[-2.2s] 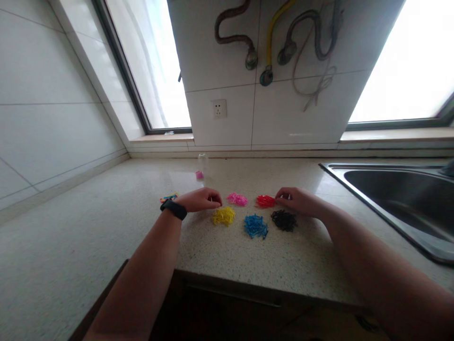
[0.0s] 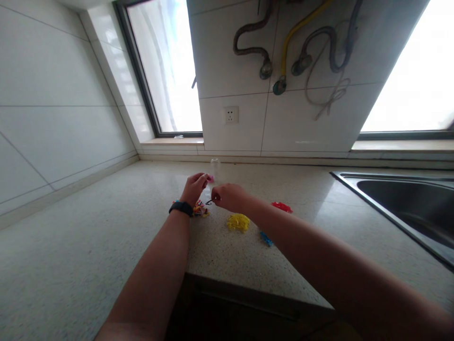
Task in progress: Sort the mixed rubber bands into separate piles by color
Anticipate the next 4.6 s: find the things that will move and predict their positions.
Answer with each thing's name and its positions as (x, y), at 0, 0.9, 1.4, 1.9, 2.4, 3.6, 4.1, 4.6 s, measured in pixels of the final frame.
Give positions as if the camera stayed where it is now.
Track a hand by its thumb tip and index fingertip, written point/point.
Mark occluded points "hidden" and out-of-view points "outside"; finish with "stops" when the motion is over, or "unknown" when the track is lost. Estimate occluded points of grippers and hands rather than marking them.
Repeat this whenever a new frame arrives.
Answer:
black rubber band: (209, 203) (256, 189) (299, 180) (294, 186) (297, 187) (311, 233) (314, 241) (313, 240)
right hand: (216, 200)/(215, 199) (264, 190)/(262, 190) (302, 185)/(303, 186) (298, 190)/(294, 190) (303, 191)/(299, 193) (322, 241)/(317, 238) (310, 217)/(320, 222) (327, 249)/(326, 239)

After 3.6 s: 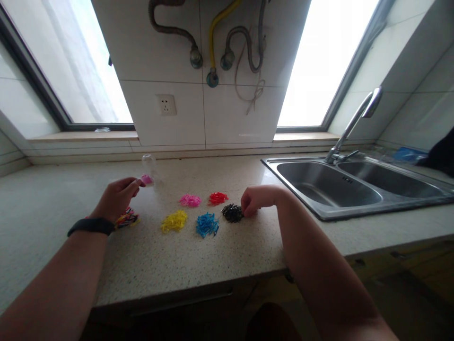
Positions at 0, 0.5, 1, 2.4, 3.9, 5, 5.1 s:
left hand: (141, 182)/(144, 186) (138, 180)/(142, 185) (139, 182)/(143, 185) (125, 180)/(129, 186) (130, 211)/(128, 212) (128, 206)/(125, 211) (129, 204)/(125, 209)
right hand: (247, 218)/(245, 216) (241, 199)/(248, 202) (249, 224)/(251, 215) (236, 197)/(246, 200) stops

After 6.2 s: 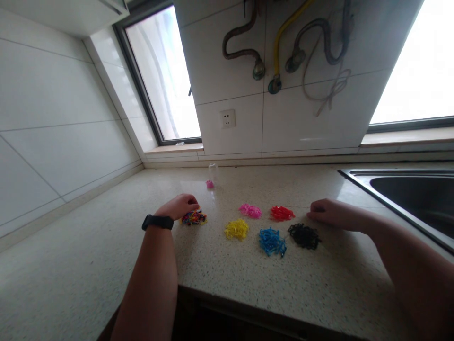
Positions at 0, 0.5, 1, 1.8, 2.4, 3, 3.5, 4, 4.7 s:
yellow rubber band: (198, 210) (208, 201) (242, 203) (257, 211) (271, 202) (273, 200) (278, 201) (276, 198) (244, 228)
left hand: (200, 206)/(197, 209) (210, 200)/(208, 203) (240, 203)/(238, 205) (257, 213)/(255, 214) (256, 212)/(254, 211) (253, 211)/(254, 210) (252, 211)/(252, 212) (250, 209)/(249, 210) (248, 204)/(251, 204)
right hand: (307, 216)/(317, 222) (306, 214)/(315, 220) (285, 204)/(286, 206) (259, 217)/(260, 215) (272, 207)/(270, 208) (279, 202)/(273, 209) (284, 194)/(275, 206) (281, 200)/(275, 207) (249, 228)/(247, 227)

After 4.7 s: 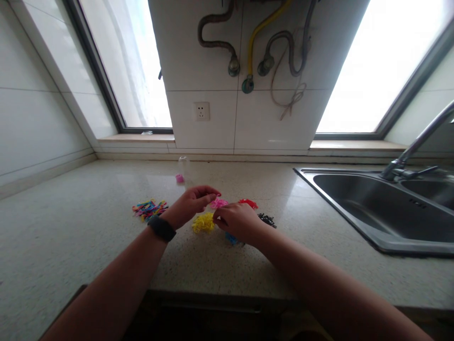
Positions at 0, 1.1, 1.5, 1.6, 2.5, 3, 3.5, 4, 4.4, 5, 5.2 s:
yellow rubber band: hidden (220, 200) (226, 196) (227, 196) (228, 197) (229, 196) (234, 191) (239, 188) (240, 187) (245, 201) (246, 204)
right hand: (216, 220)/(214, 220) (217, 204)/(219, 206) (224, 199)/(227, 202) (226, 199)/(227, 202) (227, 199)/(230, 202) (229, 198)/(231, 202) (233, 195)/(236, 198) (238, 190)/(241, 194) (239, 190)/(243, 194) (243, 203)/(240, 202) (244, 204)/(240, 203)

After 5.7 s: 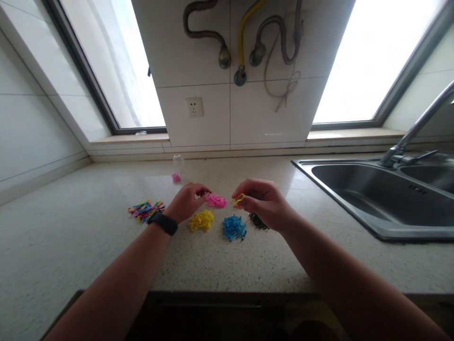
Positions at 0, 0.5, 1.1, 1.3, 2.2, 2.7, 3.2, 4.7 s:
yellow rubber band: (239, 200) (238, 200) (209, 219) (202, 222) hidden hidden hidden hidden
left hand: (209, 195)/(211, 194) (207, 193)/(210, 192) (206, 192)/(209, 191) (207, 192)/(210, 191) (205, 192)/(207, 190) (204, 192)/(206, 190) (203, 191)/(205, 190) (160, 181)/(161, 182)
right hand: (236, 200)/(234, 200) (236, 200)/(234, 201) (210, 222)/(211, 224) (206, 225)/(210, 227) (219, 208)/(218, 209) (195, 264)/(193, 245) (200, 257)/(197, 237) (271, 173)/(264, 188)

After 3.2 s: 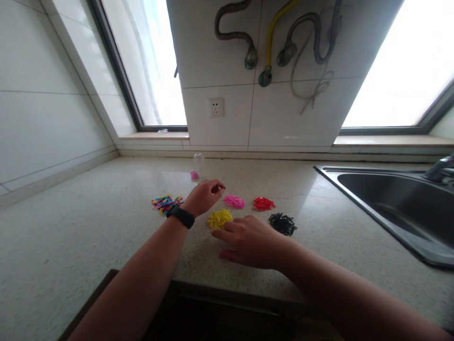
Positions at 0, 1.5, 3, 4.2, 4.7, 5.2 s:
left hand: (223, 191)/(225, 190) (182, 178)/(182, 179) (185, 202)/(181, 204) (182, 200)/(178, 203) (183, 200)/(178, 206) (202, 196)/(201, 198)
right hand: (221, 256)/(216, 236) (295, 177)/(284, 193) (286, 182)/(280, 197) (284, 184)/(280, 198) (282, 184)/(279, 198) (278, 184)/(277, 195)

